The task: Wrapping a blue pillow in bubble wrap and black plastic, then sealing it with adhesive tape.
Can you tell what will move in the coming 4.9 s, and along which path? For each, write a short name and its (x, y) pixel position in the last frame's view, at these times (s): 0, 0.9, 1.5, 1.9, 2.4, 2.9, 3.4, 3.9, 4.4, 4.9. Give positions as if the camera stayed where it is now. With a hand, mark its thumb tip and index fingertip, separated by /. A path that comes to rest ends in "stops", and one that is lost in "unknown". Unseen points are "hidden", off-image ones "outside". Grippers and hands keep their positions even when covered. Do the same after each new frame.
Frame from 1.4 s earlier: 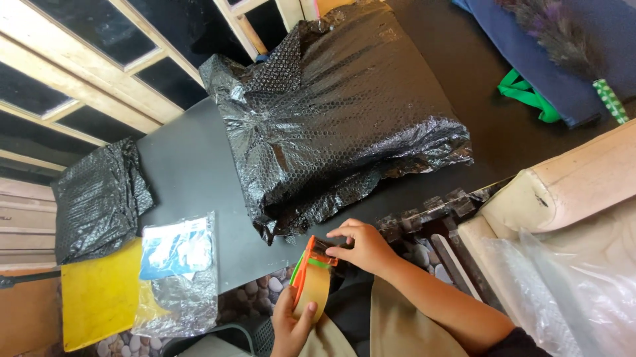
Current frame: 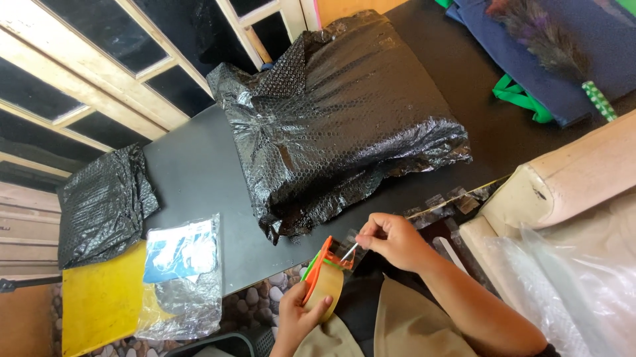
orange tape dispenser with tape roll: (324, 279) (341, 273) (329, 285) (310, 292) (297, 300) (289, 301) (296, 287) (309, 280) (321, 279) (320, 271)
short strip of clear tape: (352, 250) (363, 235) (353, 249) (341, 251) (326, 271) (330, 275) (372, 240) (372, 243) (374, 242) hidden
left hand: (329, 295)/(304, 305) (347, 287)/(334, 294) (329, 298)/(314, 306) (308, 308)/(302, 309) (288, 324)/(286, 310) (287, 324)/(282, 308) (287, 302)/(285, 302) (302, 293)/(299, 297) (313, 290)/(306, 300) (316, 289)/(315, 286)
right hand: (359, 240)/(370, 242) (366, 222)/(378, 222) (352, 236)/(364, 235) (340, 232)/(356, 234) (321, 256)/(335, 258) (331, 271)/(340, 271) (372, 231)/(371, 232) (372, 237)/(370, 237) (367, 233)/(382, 219) (342, 235)/(345, 227)

